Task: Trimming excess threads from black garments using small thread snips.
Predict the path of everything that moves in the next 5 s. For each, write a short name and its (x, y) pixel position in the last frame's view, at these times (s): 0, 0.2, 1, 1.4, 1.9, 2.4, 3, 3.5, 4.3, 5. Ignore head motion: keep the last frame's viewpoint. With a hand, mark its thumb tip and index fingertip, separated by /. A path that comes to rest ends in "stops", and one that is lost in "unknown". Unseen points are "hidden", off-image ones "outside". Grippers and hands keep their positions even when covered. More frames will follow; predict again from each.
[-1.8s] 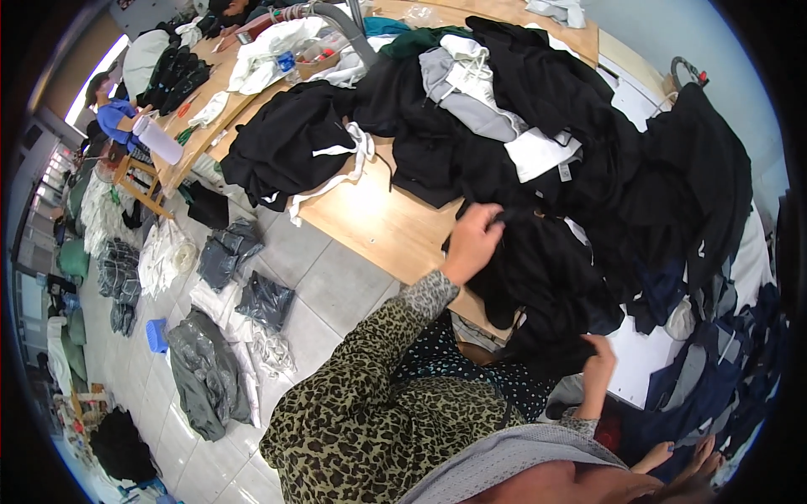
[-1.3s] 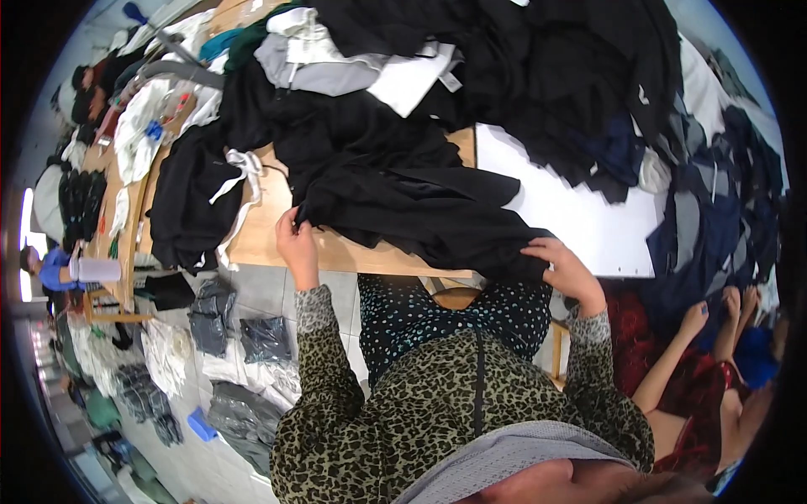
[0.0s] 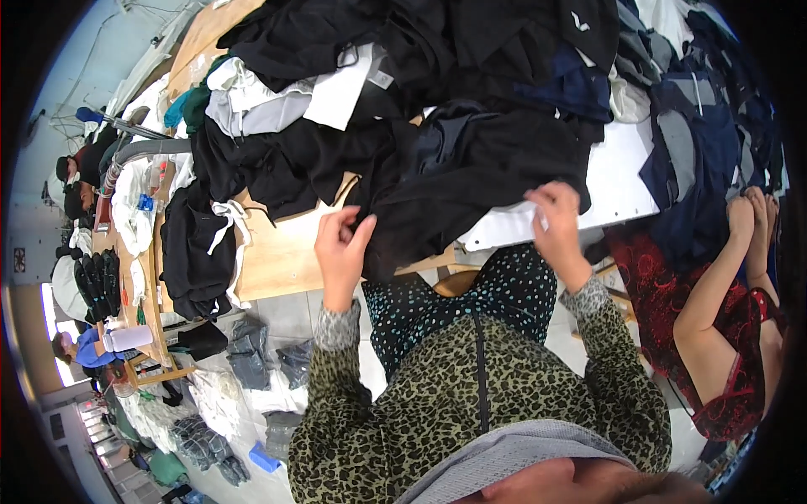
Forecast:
black trousers: (460, 176) (458, 177) (448, 197) (445, 201) (441, 196) (439, 194) (445, 197) (437, 195) (432, 193) (430, 194)
red-handled thread snips: hidden hidden hidden hidden (375, 257) (356, 221) (362, 224) (379, 243) hidden hidden
left hand: (371, 222)/(355, 211) (378, 264)/(356, 245) (398, 239)/(388, 241) (440, 257)/(434, 247) (384, 255)/(386, 252) (366, 213)/(373, 208) (370, 209)/(376, 208) (402, 243)/(388, 227) (439, 242)/(431, 228) (442, 238)/(439, 232)
right hand: (541, 214)/(532, 196) (477, 254)/(468, 234) (525, 222)/(529, 212) (488, 234)/(485, 230) (478, 178)/(476, 174) (501, 181)/(482, 169) (492, 203)/(477, 200) (461, 223)/(450, 186) (474, 220)/(462, 217) (454, 242)/(444, 202)

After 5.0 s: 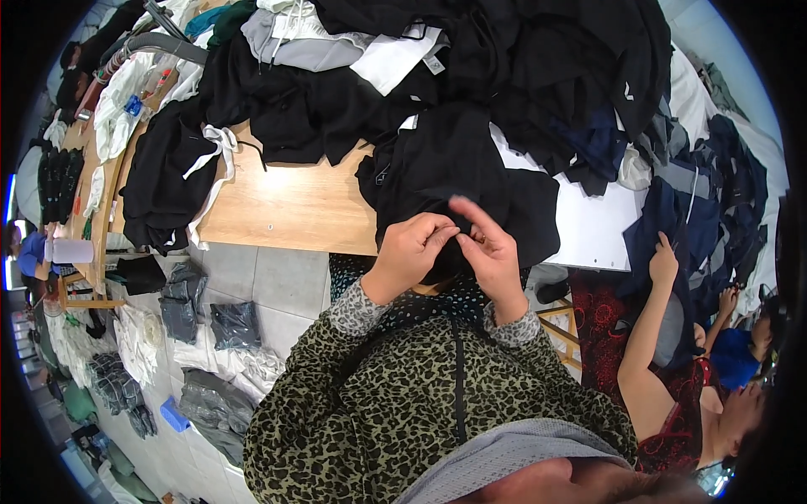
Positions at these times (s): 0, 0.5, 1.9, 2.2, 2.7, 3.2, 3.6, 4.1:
red-handled thread snips: hidden (443, 223) (444, 248) (444, 246) (448, 251) (437, 215) (433, 201) (431, 219)
left hand: (452, 232)/(449, 225) (454, 225)/(447, 223) (449, 263)/(446, 236) (447, 263)/(444, 233) (452, 268)/(448, 238) (456, 237)/(465, 195) (458, 226)/(462, 204) (443, 228)/(443, 215)
right hand: (461, 239)/(464, 199) (458, 231)/(453, 219) (466, 228)/(463, 232) (468, 228)/(467, 234) (462, 235)/(463, 240) (481, 230)/(475, 227) (485, 263)/(485, 234) (506, 244)/(504, 237)

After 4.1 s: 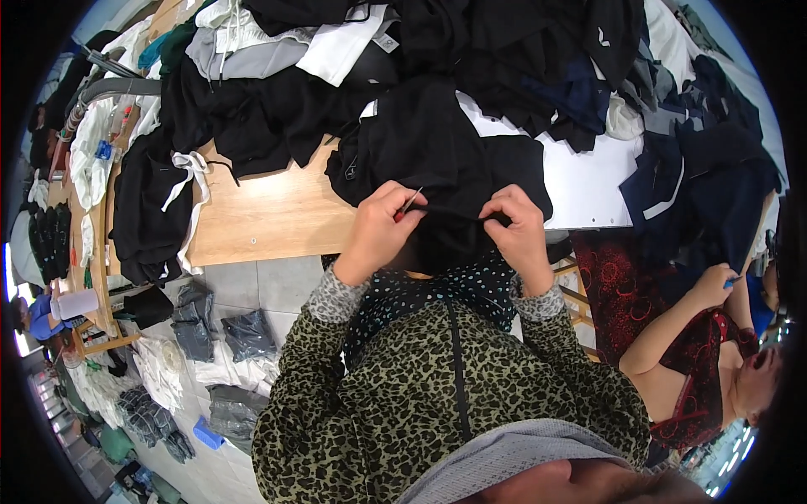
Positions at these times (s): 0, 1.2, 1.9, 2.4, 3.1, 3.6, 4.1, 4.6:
red-handled thread snips: (406, 207) (410, 241) (426, 250) (421, 232) (415, 206) (419, 217) (394, 232) (422, 226)
left hand: (421, 214)/(418, 200) (421, 229)/(415, 226) (421, 235)/(433, 222) (447, 219)/(449, 204) (441, 213)/(440, 219) (452, 227)/(447, 202) (418, 237)/(414, 218) (447, 217)/(444, 210)
right hand: (491, 220)/(487, 213) (447, 247)/(432, 248) (502, 203)/(493, 206) (468, 214)/(472, 210) (465, 224)/(468, 226) (466, 226)/(465, 217) (490, 211)/(486, 215) (478, 218)/(472, 216)

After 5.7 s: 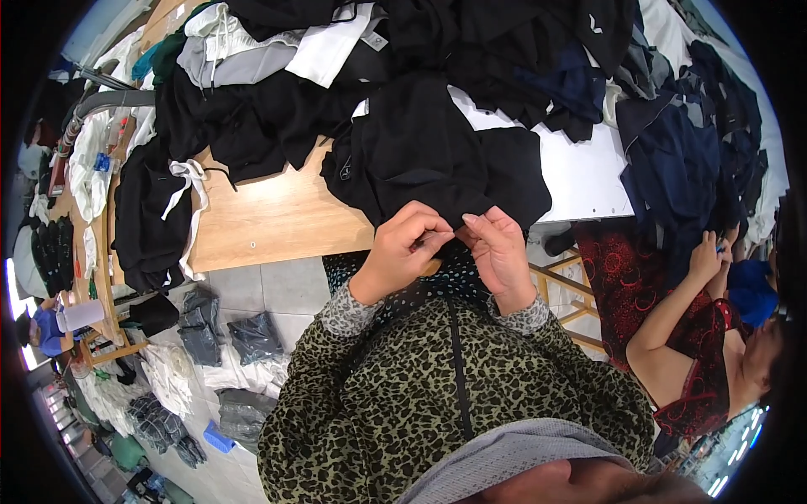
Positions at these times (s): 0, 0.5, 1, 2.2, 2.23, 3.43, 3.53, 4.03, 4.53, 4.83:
red-handled thread snips: (421, 242) (417, 222) (420, 204) (423, 203) (423, 199) (435, 205) (435, 205) (444, 209) stops
left hand: (446, 236)/(444, 228) (444, 215)/(440, 210) (448, 204)/(449, 209) (454, 205)/(450, 184) (453, 204)/(450, 183) (458, 204)/(454, 201) (455, 208)/(452, 198) (445, 221)/(438, 195) stops
right hand: (473, 216)/(466, 207) (466, 219)/(461, 210) (466, 221)/(483, 182) (485, 200)/(484, 181) (486, 199)/(485, 179) (464, 210)/(463, 200) (464, 210)/(464, 202) (479, 196)/(474, 193) (475, 201)/(470, 200) (477, 199)/(472, 201)

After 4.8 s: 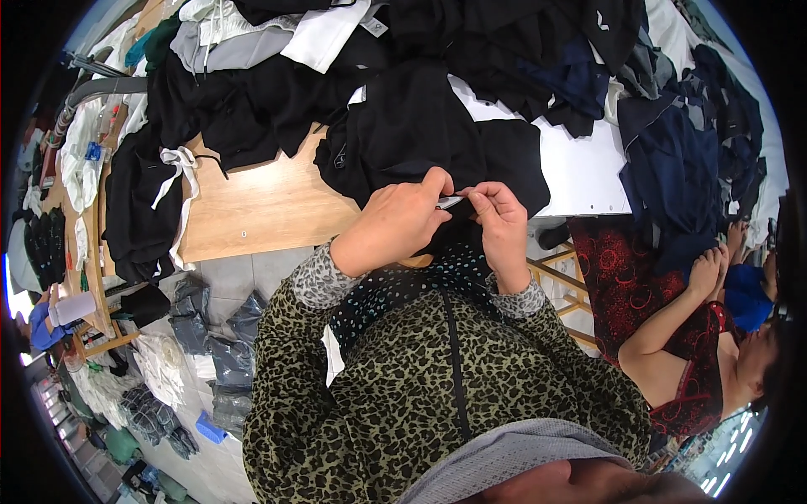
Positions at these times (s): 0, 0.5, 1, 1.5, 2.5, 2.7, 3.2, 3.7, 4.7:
red-handled thread snips: (446, 202) (450, 203) (448, 201) (424, 182) (450, 203) (426, 177) (431, 182) (443, 194) (438, 197)
left hand: (443, 214)/(440, 189) (448, 215)/(443, 189) (444, 213)/(440, 187) (435, 198)/(421, 168) (456, 200)/(454, 190) (448, 185)/(449, 191) (452, 188)/(449, 186) (456, 197)/(451, 188) (441, 214)/(438, 179)
right hand: (475, 191)/(470, 193) (475, 190)/(470, 191) (472, 191)/(468, 192) (502, 180)/(494, 179) (469, 201)/(489, 164) (472, 200)/(491, 164) (471, 199)/(487, 166) (468, 197)/(478, 170) (480, 186)/(473, 180)

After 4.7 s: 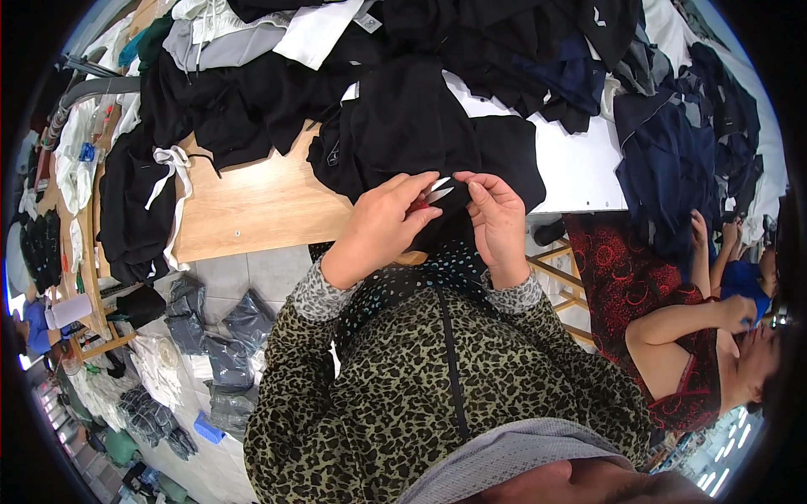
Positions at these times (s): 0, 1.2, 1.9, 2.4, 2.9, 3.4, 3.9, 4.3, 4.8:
red-handled thread snips: (432, 194) (456, 193) (403, 183) (409, 174) (415, 175) (410, 173) (408, 168) (437, 156) (406, 176)
left hand: (436, 211)/(432, 176) (439, 199)/(442, 178) (427, 185)/(428, 194) (430, 178)/(434, 181) (437, 182)/(441, 182) (435, 175)/(438, 179) (431, 170)/(435, 173) (460, 177)/(459, 175) (438, 183)/(434, 165)
right hand: (474, 182)/(468, 176) (481, 182)/(477, 175) (482, 180)/(479, 168) (486, 179)/(483, 169) (487, 193)/(484, 162) (486, 205)/(485, 162) (492, 207)/(489, 160) (477, 207)/(466, 210) (476, 174)/(463, 172)

